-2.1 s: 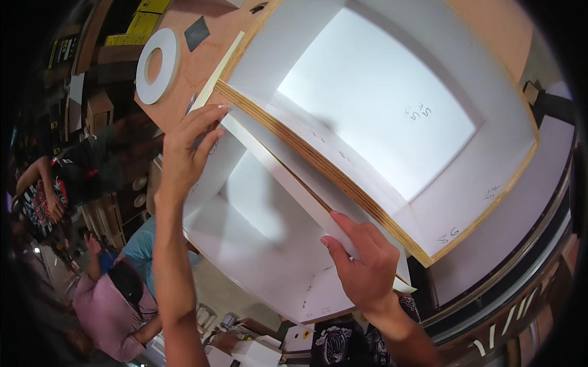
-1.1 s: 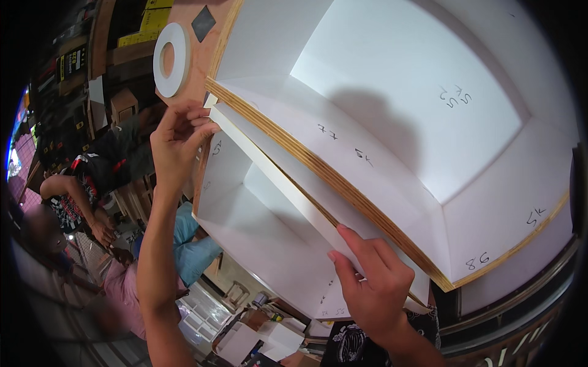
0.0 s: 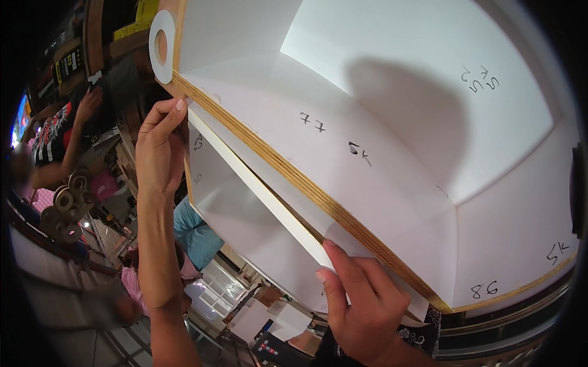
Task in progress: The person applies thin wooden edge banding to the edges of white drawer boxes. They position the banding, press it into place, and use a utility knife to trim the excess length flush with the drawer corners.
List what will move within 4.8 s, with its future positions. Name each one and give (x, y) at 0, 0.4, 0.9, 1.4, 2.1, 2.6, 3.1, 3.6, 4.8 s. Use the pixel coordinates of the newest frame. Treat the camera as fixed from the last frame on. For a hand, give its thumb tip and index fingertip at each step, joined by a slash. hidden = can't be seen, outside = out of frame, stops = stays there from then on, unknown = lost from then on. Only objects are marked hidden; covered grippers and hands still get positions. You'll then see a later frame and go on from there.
long white edge banding strip: (285, 215) (283, 207) (291, 205) (303, 214) (330, 231) (326, 237) (334, 240) (336, 241) (357, 262)
left hand: (177, 103)/(183, 102) (177, 102)/(187, 100) (184, 100)/(188, 94) (218, 142)/(233, 129) (263, 178)/(281, 171) (255, 178)/(273, 171) (284, 209)/(300, 202) (295, 213)/(308, 205) (334, 252)/(355, 248)
right hand: (325, 272)/(331, 243) (327, 270)/(332, 240) (332, 263)/(334, 238) (331, 268)/(329, 243) (353, 266)/(360, 247) (355, 266)/(358, 249) (362, 270)/(365, 254) (360, 269)/(363, 251) (381, 294)/(385, 275)

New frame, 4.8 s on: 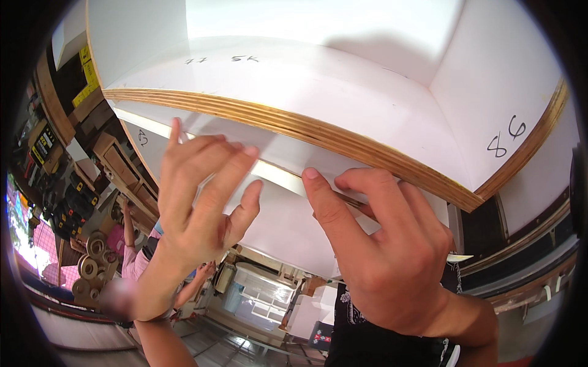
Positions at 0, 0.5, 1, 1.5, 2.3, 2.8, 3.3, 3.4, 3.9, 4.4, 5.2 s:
long white edge banding strip: (276, 175) (298, 186) (311, 189) (310, 190) (335, 202) (338, 202) (316, 187) (300, 186) (317, 191) (312, 189) (249, 110)
left hand: (254, 178)/(258, 155) (264, 181)/(274, 157) (286, 190)/(300, 166) (277, 185)/(298, 169) (316, 205)/(341, 188) (308, 198)/(335, 188) (364, 226)/(385, 207) (372, 233)/(401, 218) (378, 229)/(414, 219) (385, 226)/(415, 221) (410, 231)/(436, 205)
right hand: (345, 217)/(323, 179) (370, 228)/(353, 190) (370, 221)/(351, 189) (366, 224)/(351, 192) (420, 251)/(418, 221) (416, 253)/(416, 222) (420, 244)/(428, 219) (423, 251)/(443, 228) (433, 247)/(447, 232) (433, 246)/(439, 229) (445, 232)/(441, 215)

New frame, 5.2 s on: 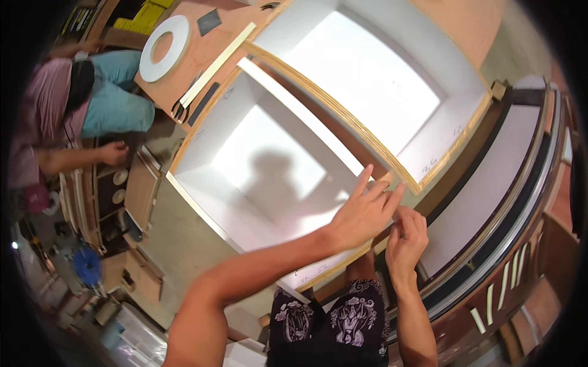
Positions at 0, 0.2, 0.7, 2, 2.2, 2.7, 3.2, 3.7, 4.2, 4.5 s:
long white edge banding strip: (317, 127) (322, 117) (306, 137) (283, 126) (274, 114) (258, 91) (258, 91) (273, 110) (273, 105) (261, 92)
left hand: (384, 212)/(400, 190) (346, 226)/(348, 194) (239, 250)/(228, 240) (249, 220)/(235, 207) (247, 222)/(234, 210) (253, 234)/(241, 224) (258, 244)/(247, 231) (218, 211)/(204, 202) (256, 71)/(248, 64) (254, 66)/(248, 64)
right hand: (400, 221)/(399, 206) (383, 201)/(385, 183) (287, 77)/(293, 74) (251, 67)/(253, 56) (253, 73)/(251, 56) (261, 83)/(251, 54) (262, 82)/(252, 53) (265, 88)/(268, 67) (274, 86)/(273, 75) (273, 87)/(270, 73)

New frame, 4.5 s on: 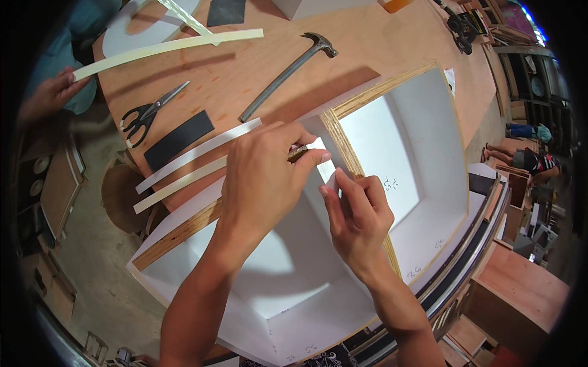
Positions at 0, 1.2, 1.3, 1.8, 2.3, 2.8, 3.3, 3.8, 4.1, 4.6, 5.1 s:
long white edge banding strip: (355, 229) (343, 213) (343, 216) (361, 232) (348, 227) (344, 226) (341, 226) (339, 226) (323, 210) (312, 216) (330, 245)
left hand: (321, 152)/(305, 138) (321, 144)/(298, 141) (320, 141)/(297, 142) (324, 137)/(296, 130) (313, 123)/(289, 135) (299, 113)/(285, 124) (306, 120)/(295, 122) (298, 130)/(286, 129) (296, 123)/(284, 119) (291, 112)/(268, 108) (350, 269)/(371, 264)
right hand: (326, 188)/(337, 173) (327, 183)/(338, 162) (327, 184)/(338, 163) (321, 173)/(331, 164) (311, 170)/(324, 169) (310, 171)/(320, 173) (309, 172)/(319, 167) (311, 170)/(322, 162) (305, 166)/(315, 159) (361, 270)/(367, 263) (371, 302)/(382, 296)

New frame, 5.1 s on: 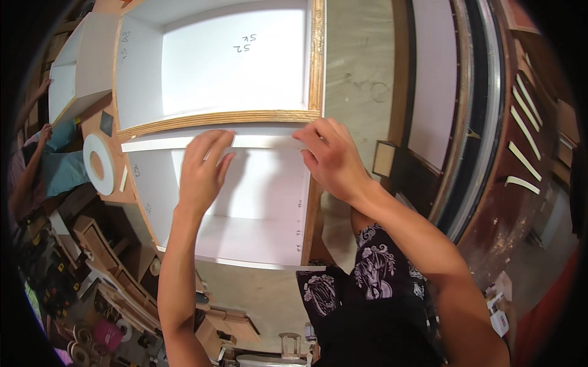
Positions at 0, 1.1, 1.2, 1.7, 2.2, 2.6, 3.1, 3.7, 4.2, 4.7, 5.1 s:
long white edge banding strip: (230, 141) (209, 152) (209, 151) (215, 140) (217, 133) (259, 69) stops
black and yellow utility knife: outside outside outside outside outside outside outside outside outside (382, 183) (384, 299)
left hand: (226, 152)/(226, 134) (289, 150)/(292, 136) (296, 150)/(295, 138) (314, 157)/(313, 138) (318, 129)/(316, 127) (232, 81)/(277, 32) (259, 22)/(246, 41) (262, 276)/(246, 276) (283, 321)/(275, 321) (326, 306)/(316, 306) (307, 297)/(300, 294)
right hand: (309, 153)/(300, 140) (305, 158)/(314, 142) (306, 153)/(314, 143) (320, 162)/(318, 144) (332, 159)/(334, 130) (418, 109)/(252, 7) outside outside outside (406, 165)/(377, 123) (394, 281)/(377, 272)

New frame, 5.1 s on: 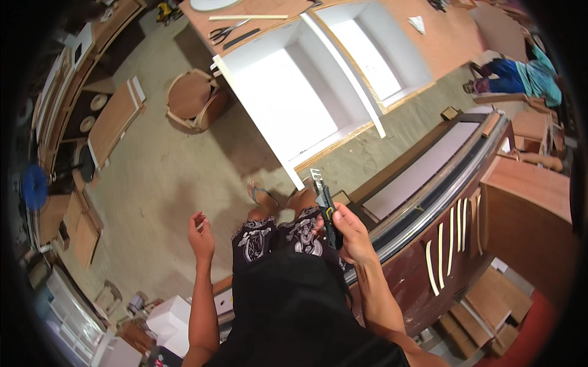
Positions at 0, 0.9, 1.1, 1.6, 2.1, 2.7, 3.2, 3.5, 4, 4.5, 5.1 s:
black and yellow utility knife: (327, 209) (320, 199) (299, 200) (274, 215) (258, 269) (272, 199) (276, 192) (270, 186) stops
left hand: (205, 220)/(202, 213) (279, 144)/(280, 137) (302, 170)/(297, 171) (302, 177)/(293, 181) (240, 218)/(242, 216) (277, 170)/(275, 159) (308, 188)/(311, 183) (286, 194)/(287, 184) stops
right hand: (334, 211)/(320, 204) (315, 208)/(309, 205) (293, 210)/(285, 209) (266, 224)/(257, 221) (256, 268)/(257, 258) (267, 200)/(264, 197) (275, 194)/(269, 192) (275, 189)/(268, 189) stops

